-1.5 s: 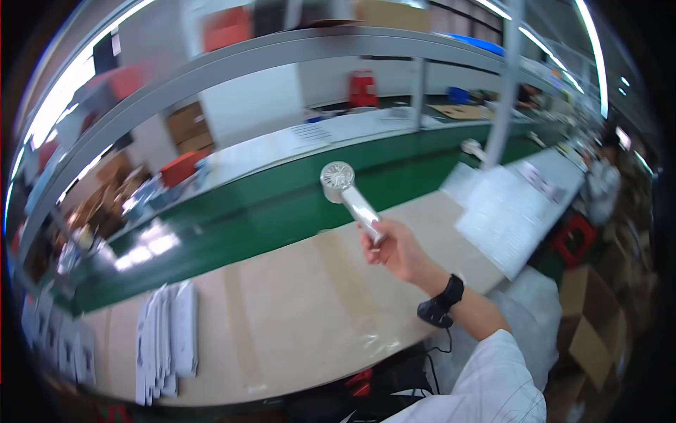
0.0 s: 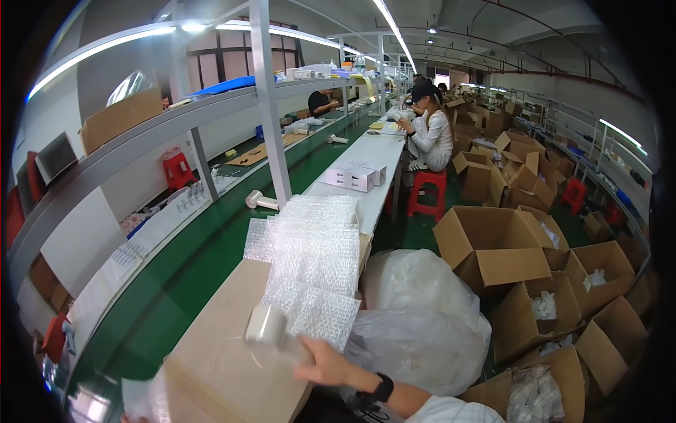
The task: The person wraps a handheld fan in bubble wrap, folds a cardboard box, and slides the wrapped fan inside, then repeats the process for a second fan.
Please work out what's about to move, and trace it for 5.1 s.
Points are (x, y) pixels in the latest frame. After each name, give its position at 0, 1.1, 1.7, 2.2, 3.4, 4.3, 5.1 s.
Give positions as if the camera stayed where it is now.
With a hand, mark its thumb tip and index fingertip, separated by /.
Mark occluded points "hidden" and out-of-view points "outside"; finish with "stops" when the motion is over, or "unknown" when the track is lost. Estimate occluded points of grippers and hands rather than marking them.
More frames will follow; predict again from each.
white handheld fan: (278, 334) (190, 396) (195, 403) (206, 408) (190, 409) (189, 413) outside
bubble wrap pouch: (146, 400) outside outside outside (156, 409) (177, 413) outside
left hand: outside/(130, 410) (173, 416)/(176, 415) (175, 417)/(171, 413) (179, 414)/(171, 411) outside/(168, 418) outside outside
right hand: (296, 371)/(293, 348) (224, 404)/(199, 384) (219, 418)/(211, 402) (232, 411)/(207, 395) outside/(200, 415) (220, 420)/(203, 399) outside

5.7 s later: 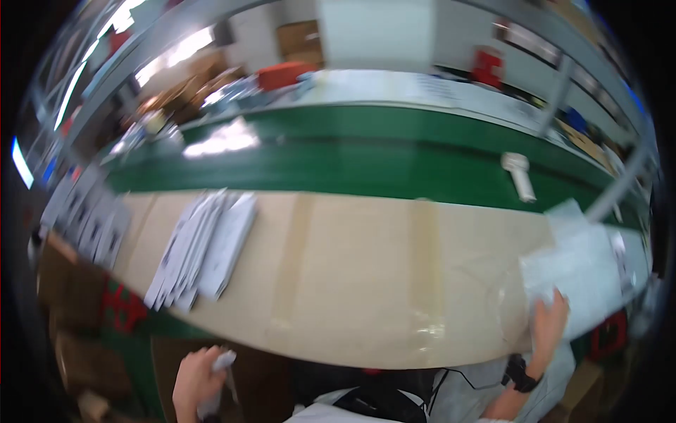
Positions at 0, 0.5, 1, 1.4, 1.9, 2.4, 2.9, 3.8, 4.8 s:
white handheld fan: (217, 379) (232, 376) hidden hidden hidden hidden hidden hidden hidden
bubble wrap pouch: (217, 379) (232, 374) (228, 367) hidden hidden hidden hidden hidden hidden
white handheld fan: (519, 176) (519, 176) (519, 176) (519, 176) (519, 176) (519, 176) (519, 176) (457, 158) (428, 175)
bubble wrap pouch: (549, 280) (562, 282) (565, 241) (376, 266) (360, 269) (382, 259) (402, 249) (349, 259) (346, 216)
left hand: (221, 375)/(221, 360) (235, 387)/(234, 379) (230, 387)/(229, 384) (271, 378)/(275, 367) (334, 296)/(331, 277) (323, 284)/(329, 274) (329, 268)/(330, 256) (338, 273)/(343, 264) (326, 212)/(330, 206)
right hand: (542, 303)/(552, 294) (549, 297)/(551, 297) (546, 280)/(547, 273) (398, 298)/(394, 291) (377, 275)/(376, 273) (372, 246)/(372, 247) (387, 248)/(388, 253) (446, 180)/(460, 178) (427, 236)/(435, 226)

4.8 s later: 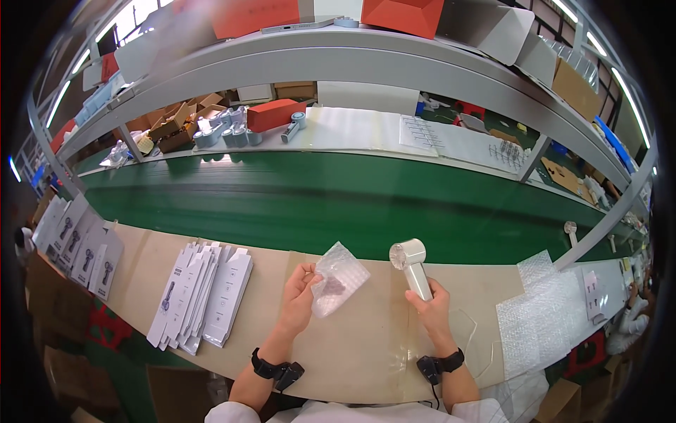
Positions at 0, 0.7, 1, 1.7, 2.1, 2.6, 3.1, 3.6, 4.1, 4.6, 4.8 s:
white handheld fan: (412, 266) (408, 273) (398, 279) (387, 287) (384, 289) (368, 301) (359, 314) (359, 312) (355, 306) (359, 301) (348, 299)
bubble wrap pouch: (338, 279) (337, 281) (320, 281) (319, 277) (311, 274) (309, 281) (316, 270) (314, 282) (323, 277) (335, 276) (333, 287)
left hand: (320, 276)/(324, 270) (339, 298)/(338, 288) (341, 309)/(338, 296) (336, 312)/(338, 294) (330, 304)/(329, 289) (331, 293)/(329, 290) (334, 293)/(335, 290) (347, 304)/(349, 302) (349, 315)/(354, 309) (354, 326)/(361, 316) (362, 331)/(370, 322)
right hand: (407, 293)/(414, 282) (402, 301)/(409, 288) (392, 310)/(400, 292) (384, 317)/(392, 298) (383, 322)/(390, 300) (373, 329)/(381, 305) (374, 336)/(375, 308) (368, 336)/(371, 311) stops

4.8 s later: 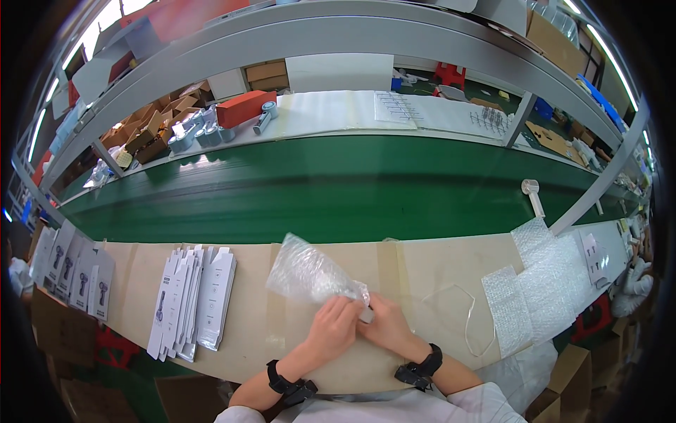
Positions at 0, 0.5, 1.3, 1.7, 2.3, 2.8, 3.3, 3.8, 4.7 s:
white handheld fan: (333, 286) (327, 283) (333, 278) (399, 269) hidden hidden hidden (451, 291) (451, 291)
bubble wrap pouch: (316, 275) (315, 280) (321, 279) (394, 270) (451, 288) stops
white cardboard fan box: hidden (166, 301) (164, 304) (175, 288) (310, 284) (330, 271) (306, 227) (372, 273) (366, 283)
left hand: (353, 318)/(359, 307) (362, 317)/(368, 308) (187, 300)/(164, 278) (208, 315)/(166, 265) (329, 323)/(322, 244) (349, 311)/(351, 230) (334, 250)/(294, 202) (350, 284)/(321, 218) (338, 280)/(327, 254)
right hand: (356, 322)/(358, 295) (361, 311)/(362, 293) (369, 296)/(360, 275) (415, 282)/(414, 257) (367, 286)/(347, 259) (375, 269)/(369, 243) (376, 246)/(365, 220) (366, 290)/(378, 211) (358, 274)/(361, 218)

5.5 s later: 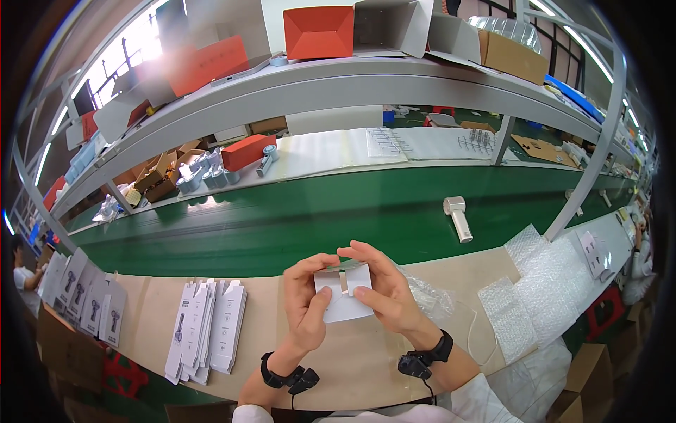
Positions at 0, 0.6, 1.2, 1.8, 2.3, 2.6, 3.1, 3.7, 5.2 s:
left hand: (325, 289)/(322, 270) (324, 295)/(337, 291) (335, 293)/(325, 276) (336, 290)/(326, 276) (336, 288)/(329, 275) (333, 285)/(329, 271) (363, 319)/(350, 266) (361, 335)/(323, 261) (330, 329)/(305, 266)
right hand: (358, 293)/(352, 244) (362, 297)/(350, 271) (351, 298)/(349, 264) (351, 296)/(353, 266) (349, 294)/(351, 268) (351, 291)/(350, 264) (363, 283)/(356, 252) (366, 308)/(360, 246) (367, 322)/(355, 258)

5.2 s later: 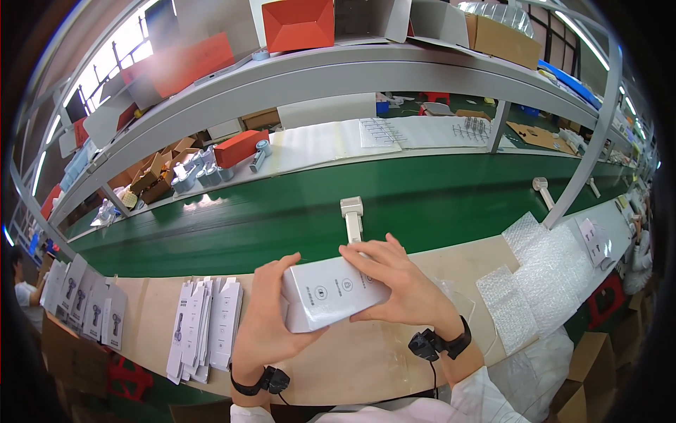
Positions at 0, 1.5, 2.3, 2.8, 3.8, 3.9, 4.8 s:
white handheld fan: hidden (396, 281) (362, 254) (351, 279) (353, 239) (341, 204) hidden
bubble wrap pouch: (446, 293) (392, 279) (365, 255) (355, 280) (351, 239) (340, 205) hidden
white cardboard fan box: (333, 291) (314, 237) (315, 270) (289, 281) (355, 230) (342, 209) (325, 186)
white handheld fan: (353, 219) (353, 219) (353, 219) (353, 219) (353, 219) (353, 219) (250, 236)
left hand: (322, 324)/(295, 261) (301, 275)/(286, 230) (304, 298)/(308, 251) (308, 302)/(317, 262) (340, 272)/(320, 230) (344, 235)/(312, 203) (245, 248)/(238, 246)
right hand: (360, 316)/(345, 251) (393, 281)/(403, 270) (399, 264)/(377, 246) (389, 294)/(369, 272) (403, 236)/(399, 234) (429, 227)/(425, 224) (439, 286)/(441, 276)

